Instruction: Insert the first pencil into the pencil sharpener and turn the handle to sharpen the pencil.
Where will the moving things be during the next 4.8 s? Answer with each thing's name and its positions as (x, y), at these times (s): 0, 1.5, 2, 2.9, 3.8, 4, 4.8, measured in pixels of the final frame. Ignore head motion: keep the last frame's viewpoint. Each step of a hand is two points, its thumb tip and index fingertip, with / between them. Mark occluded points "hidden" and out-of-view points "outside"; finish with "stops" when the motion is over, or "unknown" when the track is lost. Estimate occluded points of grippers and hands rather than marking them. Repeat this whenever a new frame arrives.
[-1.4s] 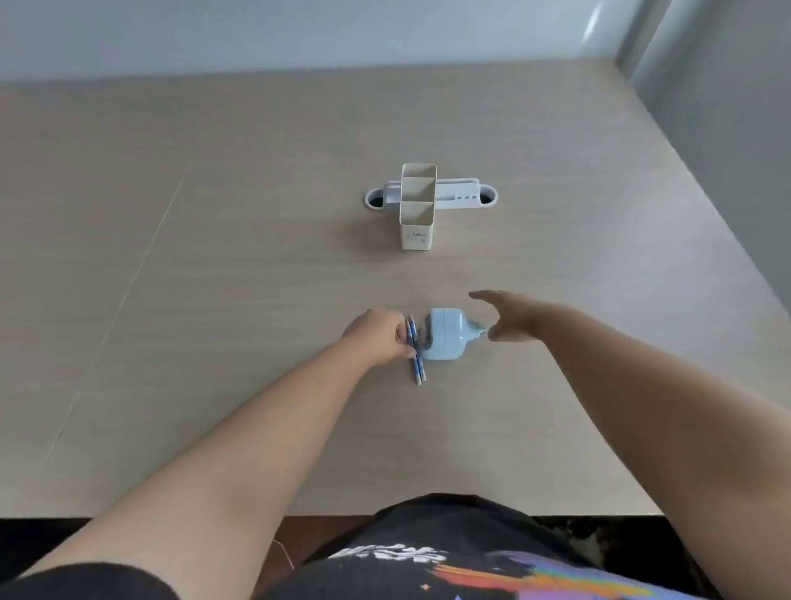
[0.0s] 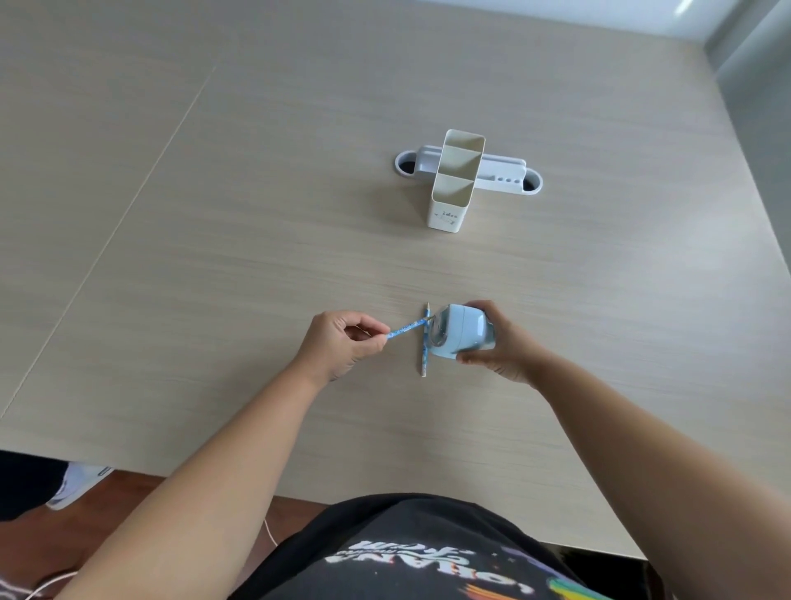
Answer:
blue patterned pencil: (403, 329) (418, 325) (407, 310) stops
left hand: (384, 342)/(386, 334) (419, 325)/(416, 319) (428, 342)/(425, 286) (459, 356)/(460, 300) stops
right hand: (461, 360)/(463, 310) (456, 361)/(459, 311) (478, 372)/(494, 307) (512, 303)/(509, 315) (511, 342)/(508, 352) (512, 296)/(508, 309) (518, 333)/(506, 345)

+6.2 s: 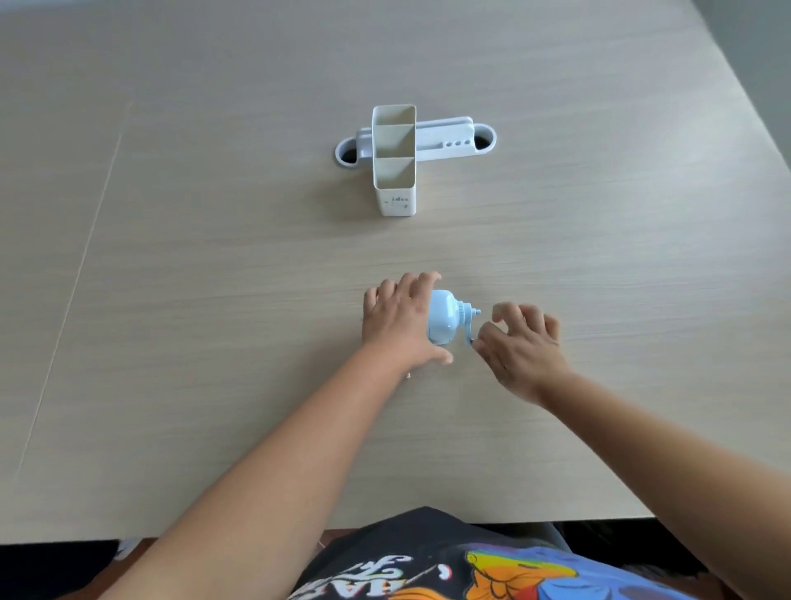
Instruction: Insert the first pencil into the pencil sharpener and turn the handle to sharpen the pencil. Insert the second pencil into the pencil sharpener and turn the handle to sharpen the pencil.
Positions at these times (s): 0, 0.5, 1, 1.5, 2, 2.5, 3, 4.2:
light blue crank pencil sharpener: (439, 317) (425, 317) (420, 315) stops
blue patterned pencil: hidden (383, 318) (357, 321) (323, 321) stops
blue patterned pencil: hidden (399, 339) (399, 339) (399, 339) (399, 339) (399, 339) (363, 328) (377, 320)
left hand: (452, 358)/(436, 279) (376, 319)/(381, 308) (329, 328)/(333, 325) (322, 344)/(319, 357) (327, 342)/(317, 356) (425, 373)/(396, 362) (347, 349)/(349, 346) (358, 319)/(369, 318)
right hand: (479, 344)/(488, 342) (412, 341)/(415, 288) (407, 341)/(409, 289) (409, 340)/(411, 289) stops

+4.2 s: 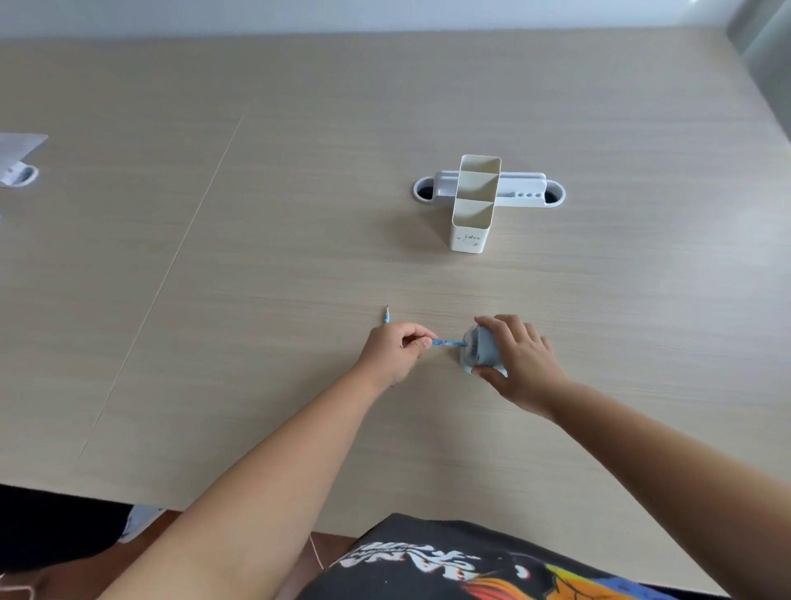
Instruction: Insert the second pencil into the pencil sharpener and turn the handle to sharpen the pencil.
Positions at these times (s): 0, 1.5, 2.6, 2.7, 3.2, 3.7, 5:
light blue crank pencil sharpener: (482, 350) (508, 351) (510, 352) (507, 352) stops
left hand: (423, 339)/(434, 340) (493, 369)/(502, 327) (490, 364)/(504, 330) (493, 368)/(504, 330) (493, 367)/(501, 327) (492, 370)/(500, 329) (496, 364)/(500, 325)
right hand: (475, 367)/(481, 316) (537, 336)/(535, 338) (549, 360)/(549, 364) (551, 324)/(553, 329) (547, 325)/(542, 331) (538, 343)/(535, 346) (536, 366)/(529, 370)

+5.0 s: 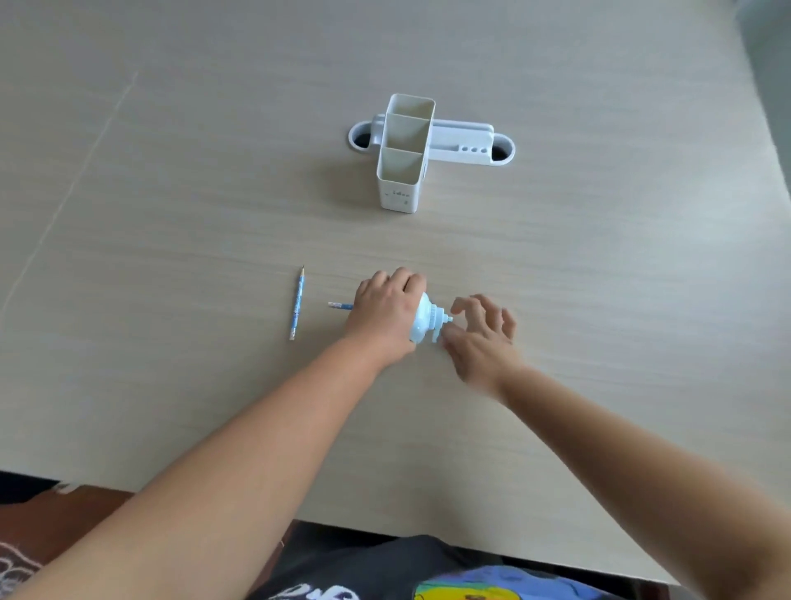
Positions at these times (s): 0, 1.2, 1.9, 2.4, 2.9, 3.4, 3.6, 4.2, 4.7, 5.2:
light blue crank pencil sharpener: (420, 318) (416, 317) (419, 316) (401, 313) (399, 312) (395, 314) (394, 315) (394, 315) (395, 316) (403, 314)
blue patterned pencil: (344, 306) (344, 306) (344, 306) (344, 306) (348, 306) (273, 299) (279, 305) (292, 302) stops
left hand: (407, 336)/(415, 295) (406, 339)/(415, 292) (408, 340)/(417, 290) (371, 332)/(375, 241) (338, 302)/(344, 298) (267, 323)/(270, 316) (285, 321)/(284, 327) (288, 329)/(294, 318) (345, 331)/(326, 286) (401, 335)/(417, 287)
right hand: (451, 341)/(445, 344) (448, 334)/(451, 330) (425, 351)/(426, 347) (413, 339)/(417, 286) (408, 336)/(411, 286) (403, 338)/(408, 288) (403, 339)/(408, 288) (403, 340)/(408, 289) (402, 355)/(419, 280) (422, 346)/(428, 339)

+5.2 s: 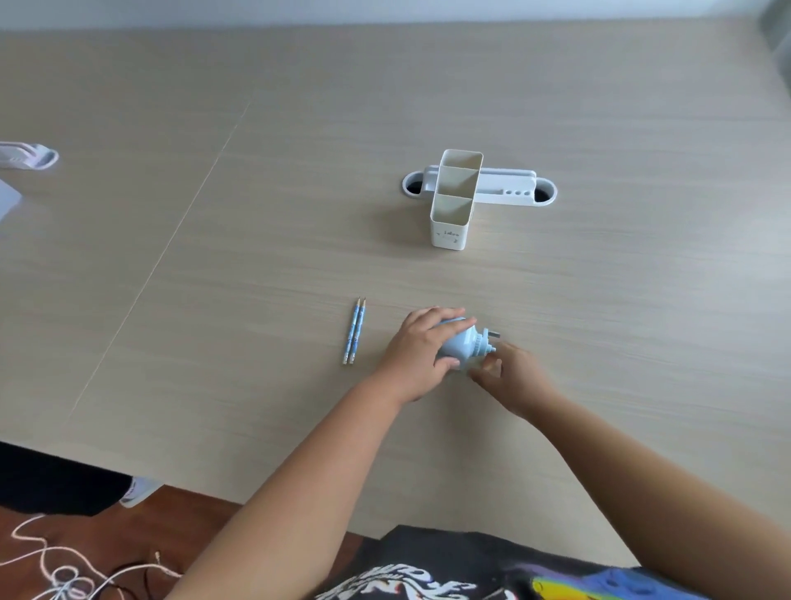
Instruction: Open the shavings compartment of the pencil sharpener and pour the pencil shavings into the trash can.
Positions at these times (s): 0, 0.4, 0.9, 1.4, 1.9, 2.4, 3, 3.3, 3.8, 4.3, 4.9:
light blue crank pencil sharpener: (456, 341) (456, 340) (454, 339) (437, 333) stops
translucent blue shavings drawer: hidden (478, 354) (507, 357) (688, 518) outside outside outside outside (582, 585) (573, 587) outside
left hand: (455, 360)/(470, 316) (456, 358)/(469, 314) (458, 357)/(472, 315) (581, 492)/(621, 468) outside/(657, 591) outside/(654, 588) (619, 599)/(657, 588) (612, 595)/(655, 587) (611, 595)/(654, 587) (608, 592)/(653, 584) outside/(653, 593)
right hand: (473, 372)/(479, 365) (459, 372)/(461, 336) (517, 387)/(525, 341) (666, 550)/(727, 528) outside outside outside outside outside/(582, 577) outside/(565, 578) outside

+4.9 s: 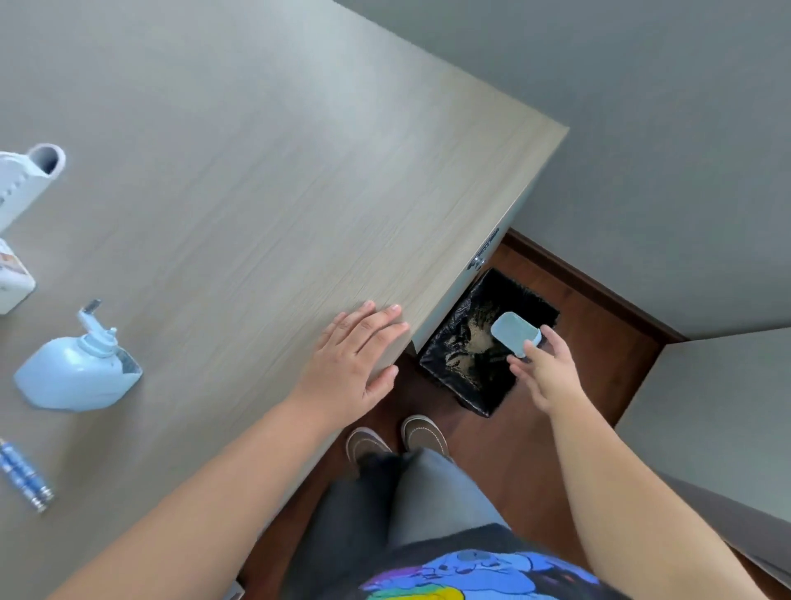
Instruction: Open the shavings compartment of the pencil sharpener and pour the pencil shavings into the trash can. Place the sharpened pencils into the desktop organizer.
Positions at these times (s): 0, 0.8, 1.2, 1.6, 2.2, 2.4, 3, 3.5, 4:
light blue crank pencil sharpener: (74, 374) (92, 371) (76, 372) (69, 372) (42, 379) stops
blue patterned pencil: (25, 469) (25, 469) (25, 469) (25, 469) (25, 469) (25, 469) (64, 454) outside outside
blue patterned pencil: (19, 481) (19, 481) (19, 481) (19, 481) (19, 481) (19, 481) (5, 499) outside outside
translucent blue shavings drawer: (515, 334) (162, 320) (134, 341) (124, 357) hidden hidden hidden hidden hidden
left hand: (393, 368)/(402, 329) (63, 384)/(39, 353) (53, 388)/(30, 353) (59, 387)/(34, 352) outside outside outside outside outside
right hand: (525, 344)/(540, 329) (174, 314)/(191, 298) (141, 334)/(145, 326) (136, 350)/(130, 366) (111, 301)/(112, 299) (7, 356)/outside (7, 439)/(3, 436) outside outside

